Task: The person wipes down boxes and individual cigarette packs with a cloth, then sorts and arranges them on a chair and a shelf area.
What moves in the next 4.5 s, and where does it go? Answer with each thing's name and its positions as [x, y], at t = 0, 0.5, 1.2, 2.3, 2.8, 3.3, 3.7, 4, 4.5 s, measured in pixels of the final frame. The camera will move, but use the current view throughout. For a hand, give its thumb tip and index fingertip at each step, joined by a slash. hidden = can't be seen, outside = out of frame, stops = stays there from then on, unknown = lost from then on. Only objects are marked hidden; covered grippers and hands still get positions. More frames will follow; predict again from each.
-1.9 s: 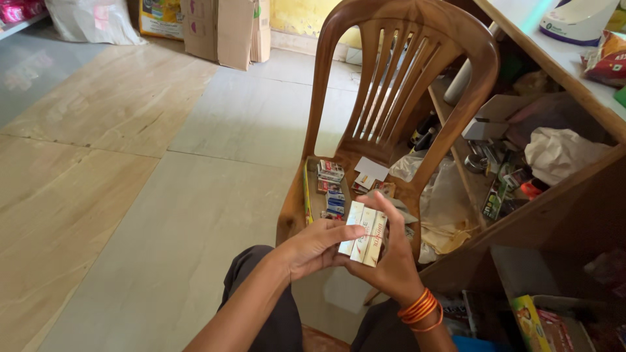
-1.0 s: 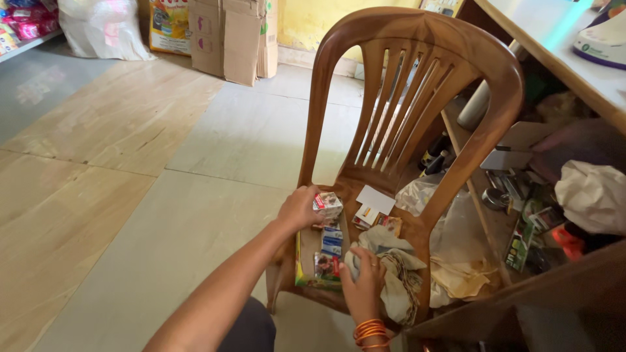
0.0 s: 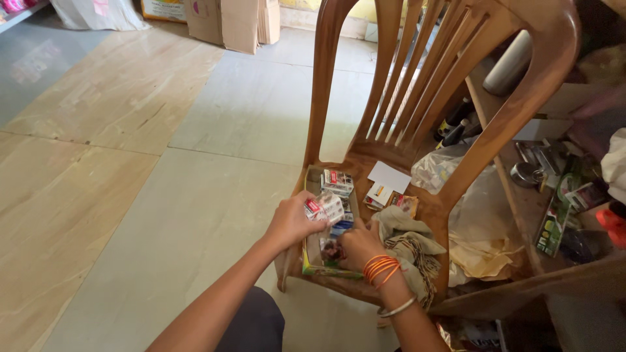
bundle of white cigarette packs: [325, 208] [309, 184] [338, 249] [343, 260] [343, 260] [343, 260] hidden hidden hidden
beige wiping cloth: [409, 249] [409, 249] [409, 249] [410, 242] [390, 247] [396, 254] [396, 245] [408, 268] [397, 279]
dark red cigarette pack: [332, 249] [325, 203] [307, 228] stops
left hand: [327, 225]/[313, 201] [315, 200]/[297, 182] [331, 266]/[330, 237] [352, 227]/[339, 210] [368, 207]/[371, 199] [358, 197]/[355, 201] [370, 256]/[379, 241] [350, 263]/[377, 266] [346, 268]/[383, 266]
right hand: [345, 266]/[349, 252] [319, 212]/[322, 213] [363, 240]/[354, 230] [368, 241]/[363, 232] [372, 250]/[381, 230] [405, 253]/[413, 236] [403, 288]/[404, 247] [435, 304]/[436, 267] [400, 351]/[408, 314]

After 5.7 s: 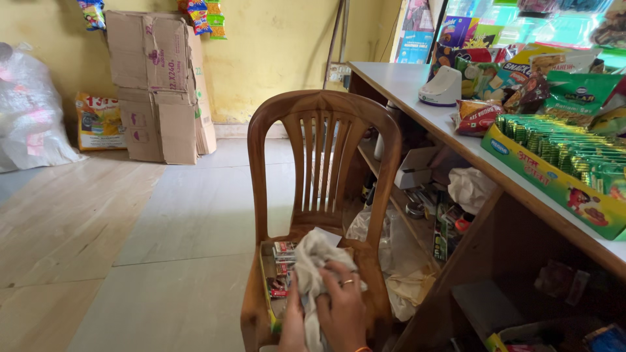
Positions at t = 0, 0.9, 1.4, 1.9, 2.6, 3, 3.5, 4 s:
beige wiping cloth: [319, 269] [318, 297] [361, 291] [323, 280] [324, 302] [350, 281] [350, 285] [346, 282]
white cigarette pack with gold stripe: hidden [293, 304] [312, 285] [298, 280] [282, 274] [283, 282] stops
left hand: [290, 282]/[312, 273] [272, 277]/[311, 272] [303, 285]/[312, 279] [299, 281]/[322, 287] [293, 277]/[300, 277] [283, 270]/[280, 260] [270, 290]/[280, 273] [302, 257]/[303, 255]
right hand: [325, 297]/[322, 274] [337, 325]/[331, 302] [355, 310]/[366, 285] [322, 303]/[326, 277] [333, 290]/[334, 281] [356, 275]/[366, 265] [359, 281]/[363, 269] [353, 276]/[356, 268]

